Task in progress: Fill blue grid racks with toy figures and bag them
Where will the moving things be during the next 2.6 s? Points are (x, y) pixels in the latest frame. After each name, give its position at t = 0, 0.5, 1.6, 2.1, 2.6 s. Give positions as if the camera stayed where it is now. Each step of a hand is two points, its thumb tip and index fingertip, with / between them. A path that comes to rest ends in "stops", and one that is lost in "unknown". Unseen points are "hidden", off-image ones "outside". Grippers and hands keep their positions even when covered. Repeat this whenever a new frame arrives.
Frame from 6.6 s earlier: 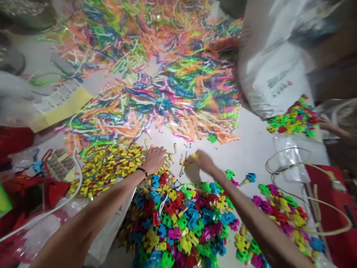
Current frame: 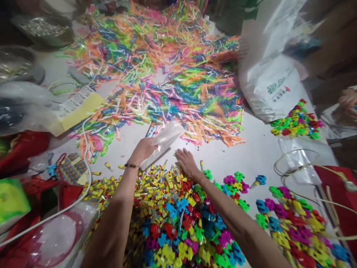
stack of small clear plastic bags: (162, 143) (170, 160) (193, 167) (185, 180) (140, 167)
pile of small yellow pegs: (145, 192) (132, 197) stops
left hand: (156, 145)/(157, 145) (170, 164)/(179, 158) (196, 171)/(204, 165) (187, 191)/(195, 183) (136, 177)/(150, 163)
right hand: (180, 159)/(176, 152) (198, 168)/(194, 161) (235, 178)/(232, 169) (216, 202)/(208, 188) (187, 182)/(183, 172)

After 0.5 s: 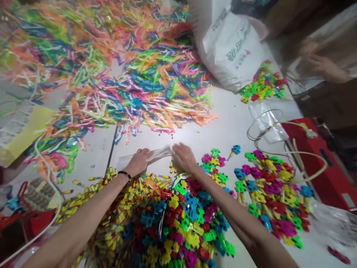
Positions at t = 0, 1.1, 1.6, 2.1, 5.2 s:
stack of small clear plastic bags: (150, 157) (179, 161) (167, 179) (106, 181) hidden
left hand: (145, 162)/(154, 154) (172, 162)/(180, 154) (165, 184)/(173, 174) (109, 187)/(123, 167) unknown
right hand: (172, 159)/(169, 152) (211, 157)/(208, 149) (196, 185)/(189, 174) (164, 175)/(160, 167) outside

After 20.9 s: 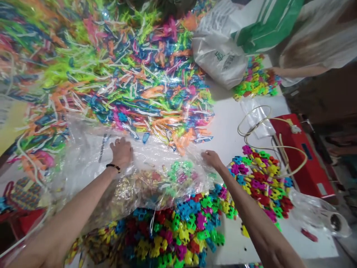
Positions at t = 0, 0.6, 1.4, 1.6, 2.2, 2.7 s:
large clear plastic bag: (134, 173) (146, 165) (139, 177) (132, 174) (141, 174) (133, 176)
left hand: (135, 146)/(135, 143) (167, 153)/(167, 144) (105, 143)/(101, 133) (96, 143)/(87, 136) (89, 164)/(84, 155) (93, 146)/(94, 135)
right hand: (202, 154)/(205, 159) (210, 127)/(210, 128) (139, 154)/(133, 149) (116, 151)/(113, 141) (109, 179)/(106, 166) (123, 161)/(121, 152)

